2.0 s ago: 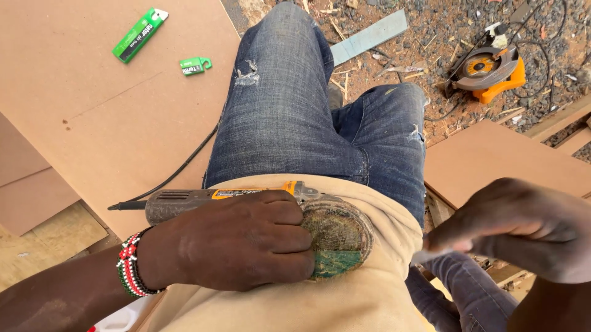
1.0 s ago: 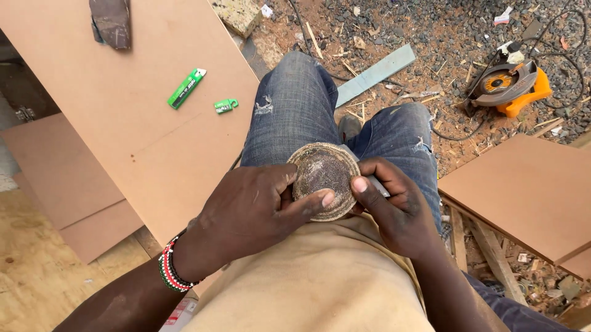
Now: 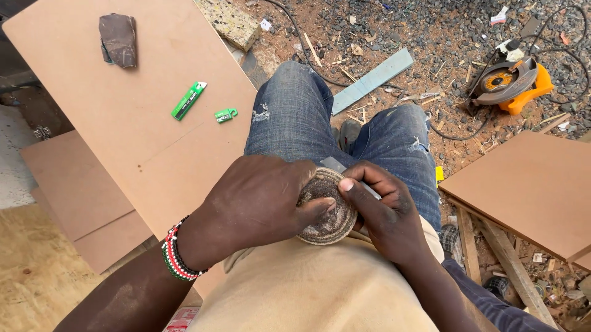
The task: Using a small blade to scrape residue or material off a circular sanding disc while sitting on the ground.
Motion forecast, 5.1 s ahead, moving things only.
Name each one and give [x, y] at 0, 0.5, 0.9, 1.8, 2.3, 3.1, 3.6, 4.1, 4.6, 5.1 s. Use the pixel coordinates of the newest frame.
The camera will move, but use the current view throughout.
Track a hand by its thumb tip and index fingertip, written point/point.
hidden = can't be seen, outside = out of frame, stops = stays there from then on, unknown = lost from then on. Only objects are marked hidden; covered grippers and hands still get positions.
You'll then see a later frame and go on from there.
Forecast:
orange angle grinder: [319, 232] [241, 208] [251, 196] [258, 193] [257, 192] stops
small metal blade: [351, 178] [344, 191] [385, 159] [381, 195] [379, 218] [361, 226] [350, 231] [348, 226] [372, 224] [394, 223]
worn dark sanding disc: [325, 205] [336, 231] [342, 224] [343, 229] [344, 232] [343, 239] stops
left hand: [326, 203]/[295, 190] [324, 236]/[315, 233] [324, 245]/[336, 236] [323, 252]/[330, 248] [321, 256]/[326, 253] [316, 256]/[321, 255] [317, 258]/[322, 255] [311, 258]/[316, 256] stops
right hand: [347, 185]/[339, 195] [352, 202]/[343, 210] [402, 196]/[382, 189] [387, 243]/[354, 239] [440, 222]/[386, 218] [372, 245]/[345, 237] [421, 237]/[361, 230] [412, 233]/[364, 219] [372, 249]/[341, 240] [447, 228]/[409, 219]

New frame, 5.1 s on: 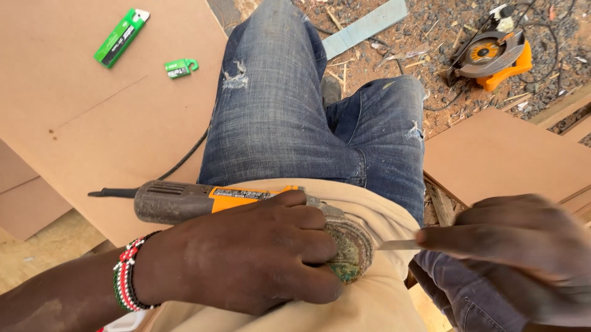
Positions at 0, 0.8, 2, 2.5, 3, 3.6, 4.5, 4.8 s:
orange angle grinder: [238, 199] [238, 200] [253, 196] [264, 206] [250, 205] [245, 211] [287, 213] [288, 215]
small metal blade: [401, 244] [358, 261] [447, 234] [377, 133] [362, 130] [336, 112] [327, 111] [349, 121]
worn dark sanding disc: [345, 269] [343, 274] [332, 286] [315, 248] [193, 99] outside stops
left hand: [306, 291]/[315, 290] [297, 294]/[311, 294] [301, 301]/[297, 299] [301, 240]/[271, 234] [171, 98]/[183, 71] [87, 54]/[61, 26] [317, 240]/[289, 179] [330, 233]/[322, 152]
right hand: [460, 259]/[421, 245] [425, 286]/[375, 263] [494, 231]/[467, 221] [373, 168]/[359, 152] [344, 184]/[344, 149] [331, 174]/[325, 142] [358, 147]/[331, 136] [364, 167]/[334, 152]

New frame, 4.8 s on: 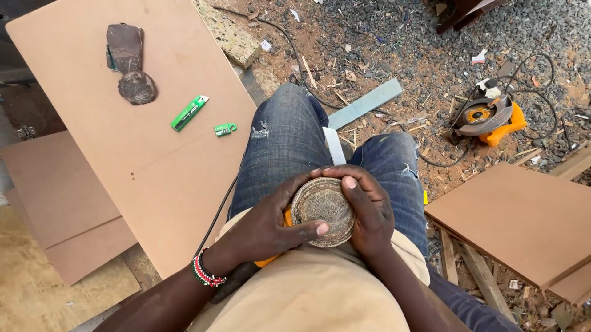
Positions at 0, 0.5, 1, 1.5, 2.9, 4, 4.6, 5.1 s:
orange angle grinder: [294, 221] [295, 222] [296, 228] [305, 225] [322, 222] stops
small metal blade: [334, 148] [392, 187] [364, 217] stops
left hand: [326, 232]/[319, 175] [318, 227]/[325, 186] [327, 225]/[331, 182] [338, 221]/[324, 198] [340, 227]/[331, 204] stops
right hand: [349, 180]/[326, 172] [407, 212]/[400, 186] [378, 235]/[373, 224] [375, 230]/[368, 238] [371, 230]/[368, 252] [370, 230]/[370, 256] [371, 228]/[373, 256] [372, 228]/[368, 250]

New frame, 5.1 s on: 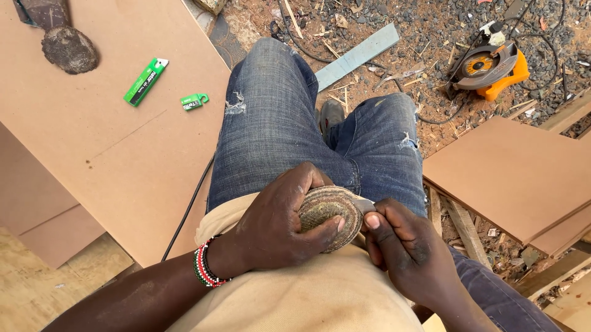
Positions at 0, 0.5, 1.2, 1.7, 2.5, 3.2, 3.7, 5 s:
orange angle grinder: [318, 218] [318, 220] [319, 220] [263, 246] [267, 235] [295, 230] [311, 240] [311, 225]
small metal blade: [366, 207] [363, 204] [365, 205] [372, 201] [361, 188] [362, 195] [355, 198] [355, 189]
left hand: [336, 224]/[326, 198] [335, 226]/[326, 201] [338, 228]/[326, 204] [348, 206]/[326, 210] [339, 117]/[352, 183] [315, 174]/[323, 186] [326, 184]/[322, 205] [311, 175]/[335, 191]
right hand: [371, 217]/[366, 240] [369, 214]/[375, 240] [369, 218]/[366, 236] [385, 215]/[371, 219] [367, 197]/[364, 189] [366, 206]/[364, 200] [362, 208]/[361, 202] [364, 196]/[358, 192]

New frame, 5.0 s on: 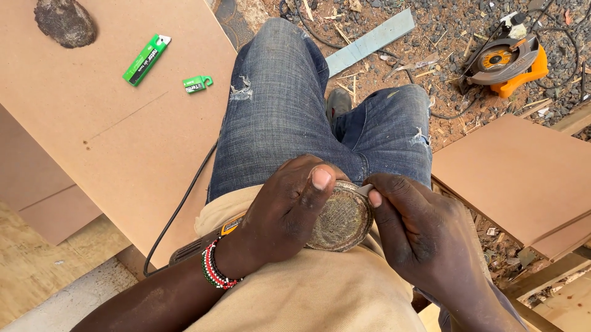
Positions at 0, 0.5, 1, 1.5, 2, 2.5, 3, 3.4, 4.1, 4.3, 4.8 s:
small metal blade: [366, 190] [366, 191] [366, 192] [363, 192] [361, 197] [363, 193] [361, 196] [359, 195] stops
left hand: [323, 175]/[345, 190] [326, 177]/[343, 191] [328, 177]/[341, 197] [329, 175]/[337, 199] [333, 183]/[342, 202] [323, 180]/[341, 198] [332, 185]/[344, 200] [331, 185]/[340, 203] [325, 183]/[331, 207] [324, 183]/[335, 206] [330, 188]/[338, 209]
right hand: [376, 198]/[369, 192] [375, 199]/[369, 193] [374, 201]/[367, 191] [381, 204]/[367, 192] [378, 201]/[364, 194] [370, 199]/[360, 198] [369, 203]/[362, 199] [367, 202]/[359, 195] stops

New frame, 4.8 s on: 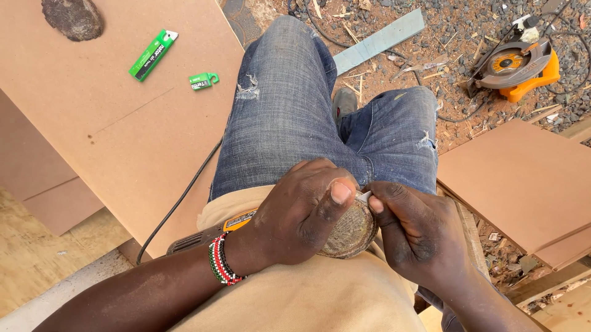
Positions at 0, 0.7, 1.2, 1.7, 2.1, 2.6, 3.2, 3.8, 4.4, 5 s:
small metal blade: [365, 196] [366, 202] hidden hidden hidden [375, 205] [376, 204] [373, 205] [371, 204] [369, 202]
left hand: [344, 190]/[348, 210] [351, 193]/[352, 219] [362, 197]/[340, 228] [358, 192]/[340, 221] [355, 189]/[335, 215] [351, 190]/[325, 217] [353, 187]/[336, 214] [353, 188]/[333, 217] [358, 188]/[343, 210] [356, 181]/[348, 210]
right hand: [373, 202]/[366, 198] [385, 214]/[371, 202] [390, 226]/[379, 208] [397, 231]/[390, 211] [394, 232]/[389, 209] [397, 224]/[388, 213] [388, 214]/[385, 214] [383, 213]/[379, 213] [380, 211]/[376, 214] [387, 220]/[381, 216]

